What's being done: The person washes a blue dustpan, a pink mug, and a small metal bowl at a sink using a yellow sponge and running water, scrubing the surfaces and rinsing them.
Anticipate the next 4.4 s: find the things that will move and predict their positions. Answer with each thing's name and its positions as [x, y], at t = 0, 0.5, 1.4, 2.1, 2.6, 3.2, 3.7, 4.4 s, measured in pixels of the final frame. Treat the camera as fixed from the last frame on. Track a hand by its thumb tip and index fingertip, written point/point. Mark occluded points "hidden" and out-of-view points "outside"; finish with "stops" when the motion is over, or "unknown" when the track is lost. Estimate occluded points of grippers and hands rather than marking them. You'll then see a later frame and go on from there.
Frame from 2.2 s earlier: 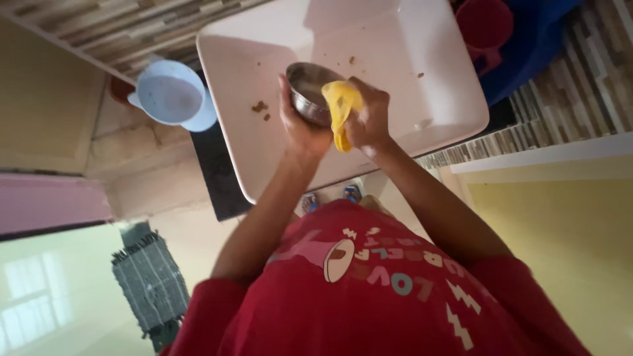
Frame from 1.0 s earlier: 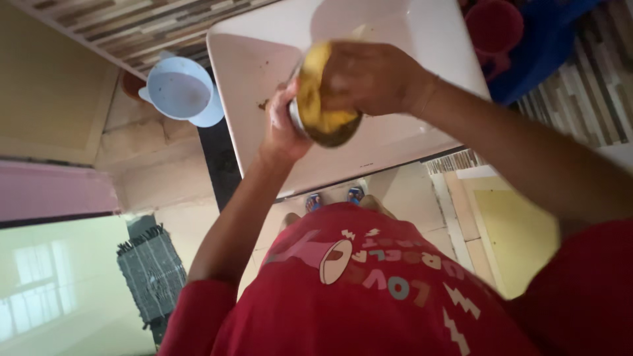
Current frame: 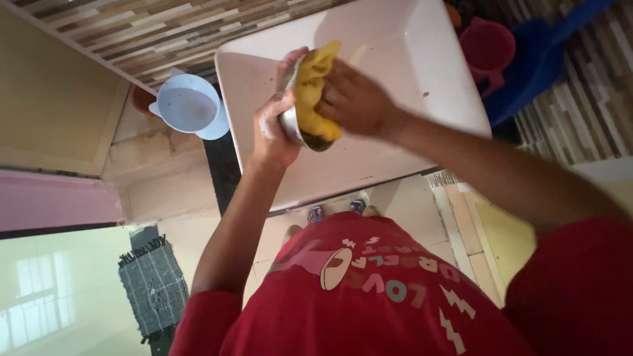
small metal bowl: [305, 103] [289, 103] [299, 95] [336, 90] [349, 89] [354, 86] [332, 73] [328, 81]
yellow sponge cloth: [315, 93] [332, 104] outside outside [367, 30] [335, 89] [338, 70] [370, 47]
left hand: [290, 101]/[302, 57] [282, 116]/[293, 59] [243, 87]/[297, 64] [292, 72]/[337, 63] [305, 67]/[356, 61] [320, 67]/[356, 67] [309, 53]/[339, 43] [297, 71]/[319, 62]
right hand: [324, 113]/[302, 97] [361, 107]/[321, 83] outside outside unknown

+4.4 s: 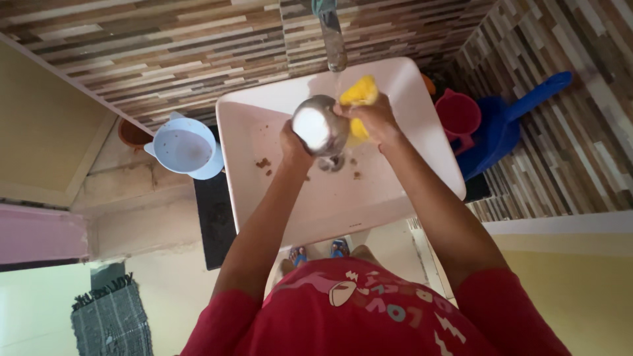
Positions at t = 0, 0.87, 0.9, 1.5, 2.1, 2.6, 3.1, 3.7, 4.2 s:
small metal bowl: [320, 126] [326, 117] [325, 121] [333, 109] [345, 108] [356, 96] [354, 166] [423, 99] [449, 107]
yellow sponge cloth: [359, 101] [354, 103] [350, 107] [350, 139] [360, 133] [379, 124] [373, 155] [440, 98] [474, 88]
light blue cat-ear pedestal bowl: [185, 147] [185, 147] [185, 147] [185, 147] [185, 147] [149, 131] [331, 156] [336, 147] [329, 147]
left hand: [293, 116]/[312, 109] [301, 44]/[296, 33] [302, 35]/[297, 24] unknown
right hand: [331, 111]/[334, 102] [341, 93]/[335, 95] [335, 104]/[332, 102] [345, 144]/[341, 131] [349, 139]/[350, 128] [366, 128]/[367, 116] [382, 174]/[367, 149] [418, 108]/[429, 94] [454, 90]/[483, 70]

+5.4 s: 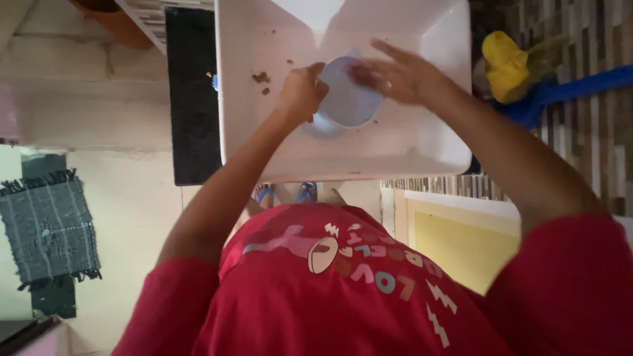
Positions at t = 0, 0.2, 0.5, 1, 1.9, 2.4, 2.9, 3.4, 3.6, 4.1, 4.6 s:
light blue cat-ear pedestal bowl: [347, 94] [347, 92] [345, 93] [332, 102] [334, 86] [323, 79] [305, 56] [282, 32] [292, 27] [325, 24] [342, 28]
left hand: [321, 85]/[324, 69] [319, 87]/[323, 83] [306, 73]/[307, 65] [283, 74]/[276, 81] [271, 62]/[282, 83] [263, 55]/[277, 78] [284, 54]/[272, 64] [202, 34]/[217, 46] [209, 30]/[227, 49] [245, 21]/[261, 43] [272, 19]/[290, 33]
right hand: [377, 89]/[357, 82] [377, 87]/[355, 69] [346, 131]/[349, 119] [335, 103]/[330, 93] [329, 114]/[329, 105] [331, 93]/[326, 85] [377, 93]/[394, 75] [348, 90]/[372, 68] [317, 121]/[318, 105] [372, 102]/[372, 95] [377, 99]/[378, 99]

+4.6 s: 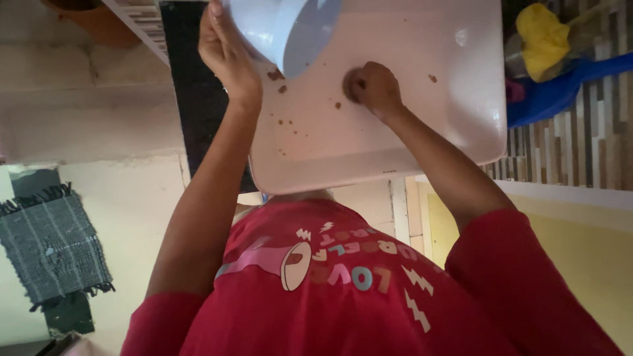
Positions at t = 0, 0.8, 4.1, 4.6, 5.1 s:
light blue cat-ear pedestal bowl: [285, 27] [270, 31] hidden hidden [247, 32]
left hand: [213, 19]/[240, 31] [186, 21]/[214, 32] unknown
right hand: [357, 87]/[358, 87] [399, 108]/[394, 93] [369, 90]/[375, 92] [367, 107]/[376, 93] [329, 62]/[316, 59]

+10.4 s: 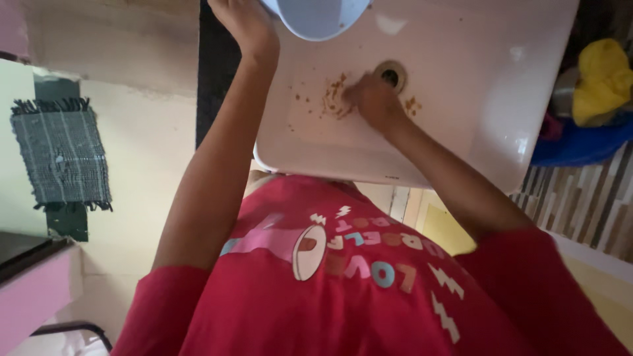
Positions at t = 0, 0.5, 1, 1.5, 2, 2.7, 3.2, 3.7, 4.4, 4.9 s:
light blue cat-ear pedestal bowl: hidden hidden [311, 6] outside outside outside outside [363, 11] [388, 34] [388, 34]
right hand: [352, 95]/[345, 94] [344, 110]/[339, 109] [384, 23]/[372, 19] outside [325, 78]/[316, 80] [404, 92]/[401, 99] [354, 77]/[350, 70] [370, 91]/[360, 83] [391, 97]/[404, 91] [393, 99]/[392, 100]

